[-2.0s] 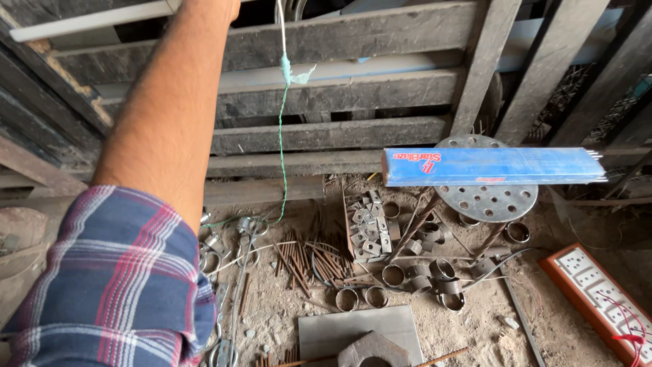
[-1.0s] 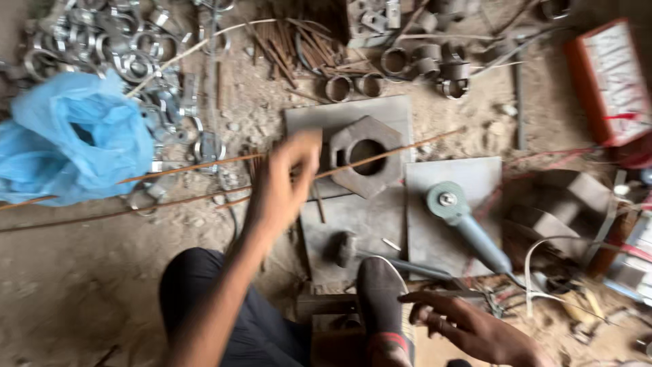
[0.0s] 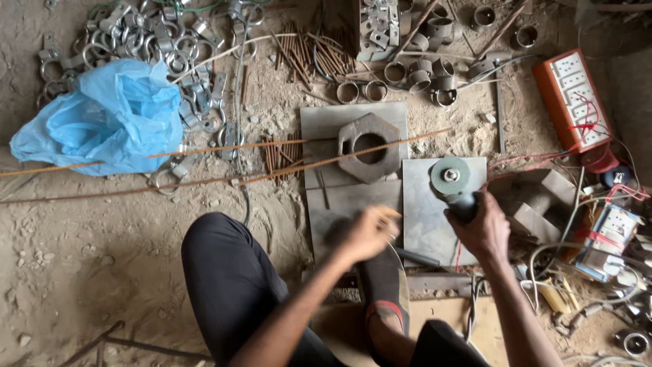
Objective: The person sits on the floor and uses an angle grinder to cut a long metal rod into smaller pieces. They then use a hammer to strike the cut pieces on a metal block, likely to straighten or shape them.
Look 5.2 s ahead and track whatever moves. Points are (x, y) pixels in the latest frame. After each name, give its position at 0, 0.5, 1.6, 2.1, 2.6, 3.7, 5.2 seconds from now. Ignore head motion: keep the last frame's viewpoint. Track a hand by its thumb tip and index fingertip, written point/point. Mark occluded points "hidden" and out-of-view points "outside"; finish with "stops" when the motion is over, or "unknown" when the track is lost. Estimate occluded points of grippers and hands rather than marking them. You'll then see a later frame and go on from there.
angle grinder: (459, 197) (460, 155) (462, 164) (447, 172) (476, 172) (509, 181) (471, 170)
thin rusty metal rod: (341, 158) (341, 158) (341, 158) (341, 158) (341, 158) (361, 154) (351, 165)
left hand: (394, 230)/(396, 214) (511, 212)/(484, 175) (473, 220)/(471, 186) (470, 236)/(463, 203) (487, 232)/(474, 195) (330, 173)/(329, 169) (317, 190)/(314, 186)
right hand: (449, 215)/(474, 198) (450, 172)/(481, 148) (447, 194)/(461, 174) (476, 180)/(460, 183) (456, 198)/(469, 183) (483, 205)/(531, 189) (455, 187)/(484, 175)

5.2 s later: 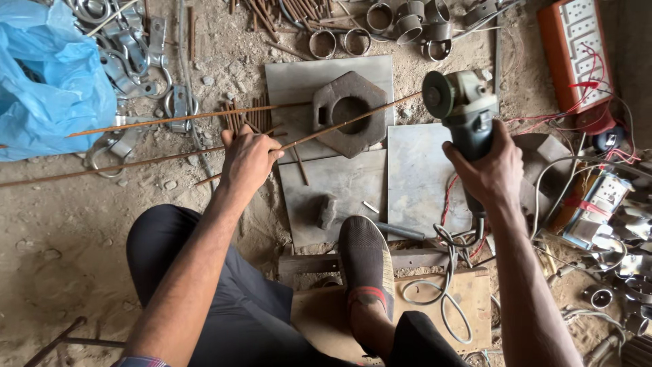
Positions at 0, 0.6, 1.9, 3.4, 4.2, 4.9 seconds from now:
angle grinder: (469, 131) (445, 130) (447, 163) (440, 162) (440, 161) (464, 156)
thin rusty metal rod: (321, 133) (315, 133) (307, 137) (310, 138) (310, 138) (321, 129)
left hand: (283, 154)/(279, 148) (282, 152)/(280, 150) (275, 145)/(277, 142) (277, 144)/(277, 142) (278, 143)/(278, 143) (289, 137)/(285, 133)
right hand: (447, 149)/(480, 132) (427, 150)/(460, 130) (428, 182)/(457, 172) (419, 180)/(449, 170) (421, 180)/(450, 169) (442, 174)/(461, 166)

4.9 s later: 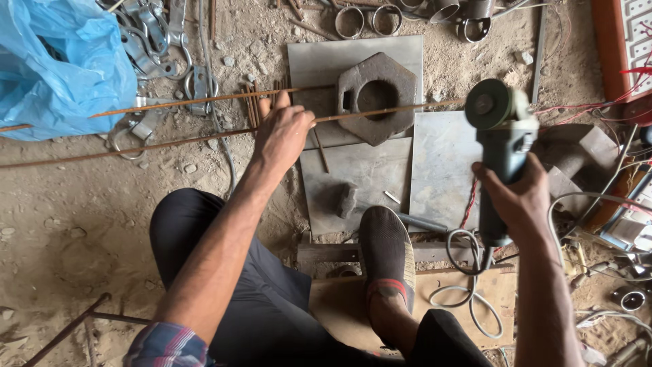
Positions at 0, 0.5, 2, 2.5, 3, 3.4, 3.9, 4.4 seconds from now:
angle grinder: (502, 151) (546, 157) (548, 156) (529, 165) (515, 179) (511, 182) (490, 184) (484, 186)
thin rusty metal rod: (346, 116) (365, 117) (373, 146) (367, 149) (365, 153) (365, 153) (358, 153) (355, 155)
hexagonal metal block with hole: (377, 99) (378, 99) (376, 139) stops
left hand: (313, 124)/(309, 119) (371, 157)/(383, 132) (311, 168)/(304, 148) (310, 159)/(309, 159) (311, 156)/(312, 145) (320, 164)/(317, 160) (320, 169)/(320, 165) (316, 163)/(314, 165)
right hand: (477, 169)/(498, 161) (514, 172)/(541, 161) (518, 170)/(548, 157) (500, 180)/(524, 171) (487, 194)/(514, 185) (484, 196)/(512, 187) (467, 197)/(501, 193) (462, 200)/(497, 197)

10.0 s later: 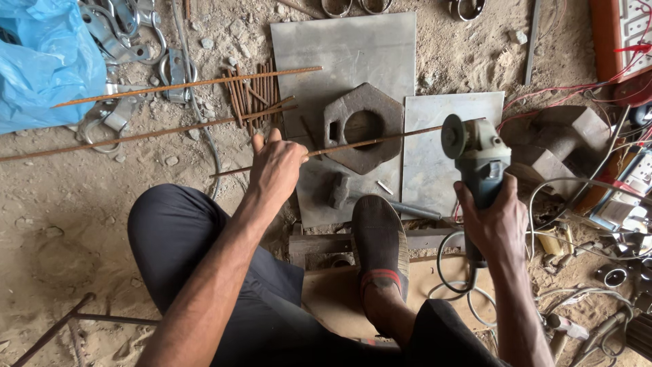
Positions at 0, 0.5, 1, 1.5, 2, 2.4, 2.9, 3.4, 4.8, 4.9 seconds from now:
angle grinder: (481, 176) (473, 172) stops
right hand: (459, 186)/(496, 178) (452, 180)/(488, 175) (449, 180)/(482, 179) (448, 178)/(486, 172) stops

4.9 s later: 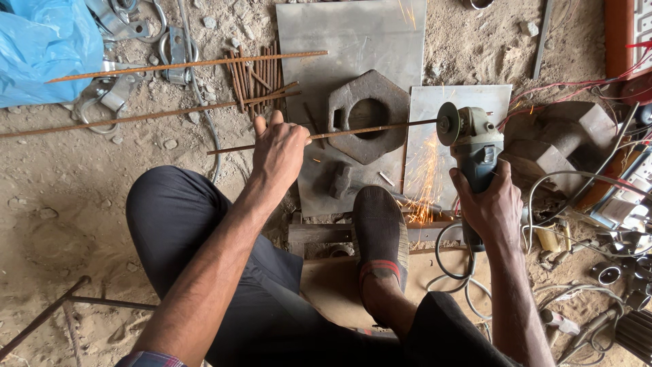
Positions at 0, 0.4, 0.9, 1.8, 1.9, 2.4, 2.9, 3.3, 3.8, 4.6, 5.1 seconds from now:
angle grinder: (476, 163) (475, 161) (475, 164) (475, 165) (475, 165) (475, 165) (476, 165) (476, 166) (476, 167) (493, 170) (478, 168)
thin rusty metal rod: (347, 131) (347, 131) (348, 134) (348, 133) (348, 133) (349, 133) (349, 133) (349, 133) (348, 134) (353, 129) (369, 124)
left hand: (304, 139)/(301, 143) (304, 139)/(301, 142) (303, 140)/(301, 142) (305, 139)/(303, 142) (305, 138)/(303, 142) (305, 139)/(301, 142) (303, 139)/(301, 142) (304, 140)/(301, 142) (304, 137)/(302, 142) (308, 138)/(306, 141) (327, 131)/(319, 129)
right hand: (453, 173)/(490, 166) (453, 172)/(488, 167) (454, 175)/(490, 170) (453, 175)/(490, 170) (453, 175)/(489, 170) (454, 175)/(489, 171) (454, 175)/(487, 170) (454, 175)/(489, 171) (452, 176)/(488, 173) (469, 178)/(501, 176) (457, 179)/(488, 174)

